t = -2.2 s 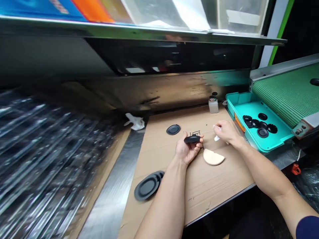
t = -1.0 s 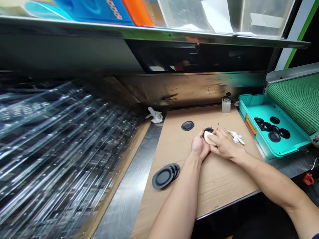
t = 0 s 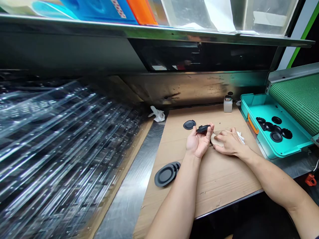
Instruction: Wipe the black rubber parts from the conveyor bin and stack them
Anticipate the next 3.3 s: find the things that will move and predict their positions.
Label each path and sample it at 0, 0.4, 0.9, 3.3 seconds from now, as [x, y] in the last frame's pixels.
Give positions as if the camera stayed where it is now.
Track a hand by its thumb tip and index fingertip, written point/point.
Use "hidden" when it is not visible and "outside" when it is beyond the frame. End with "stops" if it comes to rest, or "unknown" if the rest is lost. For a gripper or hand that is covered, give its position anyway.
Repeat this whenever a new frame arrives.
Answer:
black rubber disc: [203, 129] [205, 127] [210, 129] outside
small white cloth: [241, 137] [237, 139] [232, 141] hidden
left hand: [196, 126]/[206, 121] [198, 121]/[205, 121] [220, 132]/[201, 116] outside/[192, 235]
right hand: [215, 145]/[217, 142] [226, 132]/[227, 129] [230, 131]/[230, 132] outside

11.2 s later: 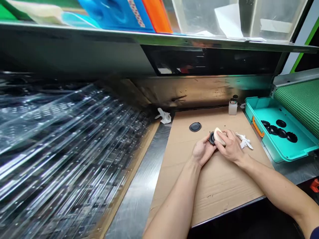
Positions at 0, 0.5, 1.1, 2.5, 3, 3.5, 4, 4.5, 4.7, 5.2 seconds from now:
black rubber disc: [212, 138] [214, 138] [215, 137] [215, 136] [217, 141] [215, 138] [209, 138] [201, 138] [202, 137] [220, 142]
cream half-round sponge: [219, 136] [219, 130] [213, 143] [218, 145] [224, 132] [221, 133] [226, 135] [232, 158] stops
small white cloth: [244, 141] [244, 141] [244, 141] [244, 141] [244, 141] [244, 141] [244, 141] [241, 144] [236, 138] [235, 99]
left hand: [210, 134]/[216, 131] [210, 133]/[216, 132] [210, 134]/[216, 133] [211, 134]/[220, 133] [212, 136]/[220, 133] [212, 135]/[220, 130] [205, 134]/[211, 129] [194, 132]/[210, 131] [195, 131]/[211, 131] [213, 131]/[223, 135]
right hand: [215, 144]/[213, 134] [216, 142]/[213, 134] [214, 145]/[211, 139] [217, 143]/[214, 139] [219, 137]/[220, 133] [216, 137]/[219, 134] [222, 136]/[224, 131] [236, 134]/[238, 133] [235, 134]/[235, 136] [236, 100]/[237, 101]

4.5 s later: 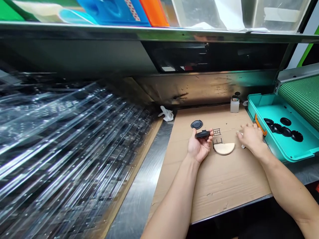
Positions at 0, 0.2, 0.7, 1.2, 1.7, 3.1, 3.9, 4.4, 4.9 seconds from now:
black rubber disc: [202, 135] [203, 135] [221, 139] [220, 138] [218, 137] [223, 144] stops
small white cloth: [243, 142] [238, 136] [237, 96] [237, 96] [237, 97] [230, 147] stops
left hand: [196, 129]/[211, 128] [196, 128]/[212, 128] [214, 129]/[224, 132] [210, 126]/[222, 132] [209, 126]/[221, 130] [221, 131]/[228, 144] [221, 132]/[227, 146] stops
right hand: [238, 132]/[240, 130] [237, 132]/[236, 133] [239, 96]/[239, 97] [238, 98]/[240, 97] [239, 97]/[240, 97] [225, 139]/[226, 142] stops

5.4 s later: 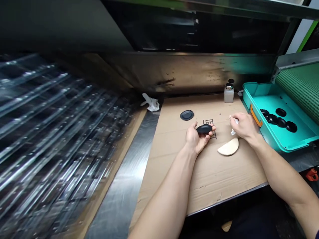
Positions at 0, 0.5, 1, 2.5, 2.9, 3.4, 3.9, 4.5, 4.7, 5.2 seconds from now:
black rubber disc: [204, 129] [203, 128] [214, 126] [200, 123] [201, 123] [205, 127] [215, 132] [212, 128] [212, 129] [215, 128]
cream half-round sponge: [229, 147] [225, 150] [210, 132] [224, 137] stops
small white cloth: [233, 127] [243, 129] [243, 129] hidden [236, 134] [228, 123] [224, 135] [215, 126] [217, 124] [218, 123]
left hand: [199, 123]/[212, 124] [197, 123]/[208, 121] [207, 122]/[216, 120] [190, 118]/[204, 118] [190, 119]/[205, 118] [197, 120]/[211, 123] [212, 122]/[220, 127] [206, 124]/[214, 121] stops
right hand: [231, 120]/[230, 121] [227, 155]/[221, 147] [207, 134]/[208, 127] [224, 128]/[226, 125] [234, 121]/[232, 122] [227, 124]/[226, 125] [222, 128]/[222, 130] [215, 132]/[215, 133] stops

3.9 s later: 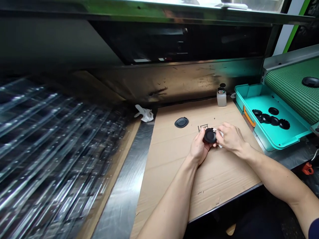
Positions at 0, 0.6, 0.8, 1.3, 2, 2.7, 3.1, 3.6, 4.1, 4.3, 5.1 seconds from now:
black rubber disc: [210, 136] [207, 133] [207, 133] [210, 132] [210, 134] [201, 130] [206, 131] [191, 131] [188, 129] [188, 129] [213, 140]
cream half-round sponge: [219, 141] [219, 141] [219, 141] [219, 141] [219, 141] [219, 141] [215, 128] [215, 133] [215, 135] [215, 135] [232, 151]
small white cloth: [219, 138] [210, 130] [211, 128] [213, 127] [214, 125] [233, 124] [241, 127] [241, 127] [241, 127] [241, 127] [226, 128]
left hand: [206, 126]/[215, 131] [200, 129]/[209, 125] [201, 129]/[209, 124] [203, 129]/[211, 124] [203, 130]/[210, 124] [192, 128]/[201, 123] [200, 128]/[205, 123] [182, 129]/[188, 121] [176, 127]/[190, 121] [175, 125]/[189, 121] [210, 130]/[221, 134]
right hand: [217, 131]/[217, 133] [210, 136]/[210, 137] [210, 135]/[209, 136] [209, 136]/[209, 137] [215, 127]/[215, 129] [226, 125]/[226, 124] [212, 136]/[211, 128] [212, 139]/[211, 131] [213, 141]/[212, 134] [213, 141]/[211, 134] [225, 124]/[223, 126]

